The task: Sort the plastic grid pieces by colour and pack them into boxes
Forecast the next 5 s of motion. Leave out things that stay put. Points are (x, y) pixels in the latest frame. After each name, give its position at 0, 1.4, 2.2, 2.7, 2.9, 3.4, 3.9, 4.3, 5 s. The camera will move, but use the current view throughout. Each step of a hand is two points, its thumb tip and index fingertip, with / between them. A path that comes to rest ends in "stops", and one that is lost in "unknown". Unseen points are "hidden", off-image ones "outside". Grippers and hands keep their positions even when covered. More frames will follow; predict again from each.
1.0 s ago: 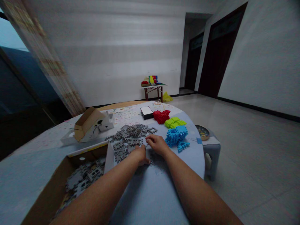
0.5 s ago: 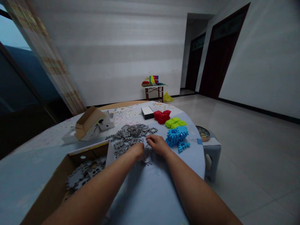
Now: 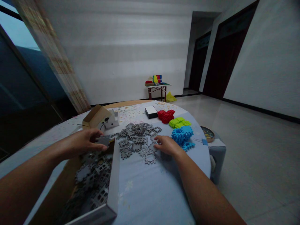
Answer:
grey plastic grid piece: (156, 146) (100, 152) hidden hidden hidden hidden hidden hidden hidden
grey plastic grid piece: hidden (129, 164) (141, 156) hidden hidden hidden hidden hidden hidden
handful of grey grid pieces: hidden hidden hidden hidden (128, 149) (133, 150) (140, 141) (106, 138) hidden
left hand: (106, 146)/(105, 139) (76, 153)/(81, 152) (74, 158)/(79, 153) stops
right hand: (154, 146)/(154, 140) (103, 154)/(103, 139) (140, 162)/(136, 152) (110, 147)/(109, 137) (125, 152)/(125, 141) (134, 156)/(129, 149) (144, 142)/(138, 135) (108, 134)/(106, 125) (149, 142)/(151, 134)

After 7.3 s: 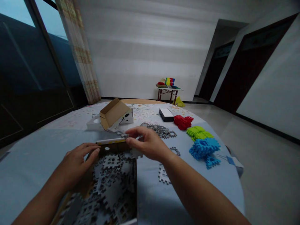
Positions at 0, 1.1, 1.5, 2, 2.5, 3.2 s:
handful of grey grid pieces: (165, 174) (160, 167) (158, 162) (156, 159) (159, 150) hidden
right hand: (131, 139)/(128, 133) (163, 183)/(156, 152) (158, 174)/(154, 156) (156, 171)/(154, 154) (156, 155)/(157, 152) (162, 175)/(156, 159)

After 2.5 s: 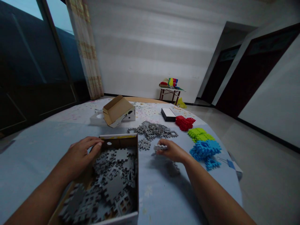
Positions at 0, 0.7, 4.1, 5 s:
right hand: (157, 153)/(158, 150) (162, 173)/(156, 157) (158, 153)/(157, 138) (158, 149)/(156, 141)

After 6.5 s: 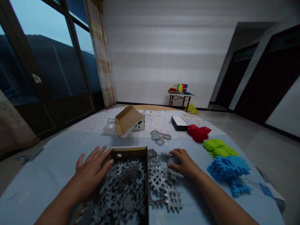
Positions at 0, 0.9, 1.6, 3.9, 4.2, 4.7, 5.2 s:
handful of grey grid pieces: (169, 157) (172, 157) (127, 165) hidden hidden hidden hidden
handful of grey grid pieces: (160, 137) (160, 137) (160, 137) (154, 132) (136, 179) stops
handful of grey grid pieces: hidden hidden hidden hidden hidden (157, 169) (161, 175)
left hand: (111, 162)/(111, 151) (112, 162)/(113, 153) (104, 160)/(111, 148) (103, 160)/(108, 149) (102, 161)/(109, 149) (100, 163)/(110, 152) (104, 159)/(109, 151)
right hand: (169, 166)/(169, 153) (172, 154)/(170, 150) (137, 150)/(134, 144) (155, 128)/(154, 125) (150, 138)/(149, 132) (153, 177)/(149, 159) (164, 206)/(153, 167)

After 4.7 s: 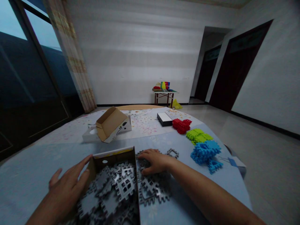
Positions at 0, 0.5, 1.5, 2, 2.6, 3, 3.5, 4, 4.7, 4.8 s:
handful of grey grid pieces: (146, 167) (150, 172) (153, 160) (150, 150) hidden hidden hidden hidden hidden hidden
handful of grey grid pieces: hidden hidden (146, 184) (146, 184) (146, 184) (146, 184) (148, 174) (152, 151) hidden hidden
left hand: (81, 176)/(92, 161) (85, 170)/(91, 160) stops
right hand: (143, 176)/(137, 159) (155, 200)/(142, 166) (153, 166)/(146, 158) (147, 146)/(144, 138) (138, 155)/(135, 151) (146, 204)/(141, 178) (144, 182)/(142, 166) (148, 151)/(149, 148) (153, 159)/(152, 154) (157, 174)/(156, 165)

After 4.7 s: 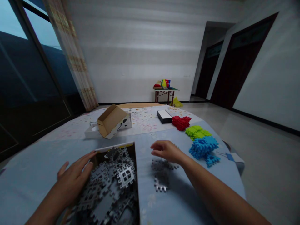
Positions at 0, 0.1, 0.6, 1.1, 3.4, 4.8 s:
handful of grey grid pieces: (165, 148) (165, 148) (165, 148) (165, 148) (164, 150) (141, 162)
right hand: (152, 153)/(151, 149) (156, 167)/(155, 159) (157, 183)/(155, 170) (156, 174)/(153, 164) (168, 153)/(164, 143) (138, 155)/(129, 142)

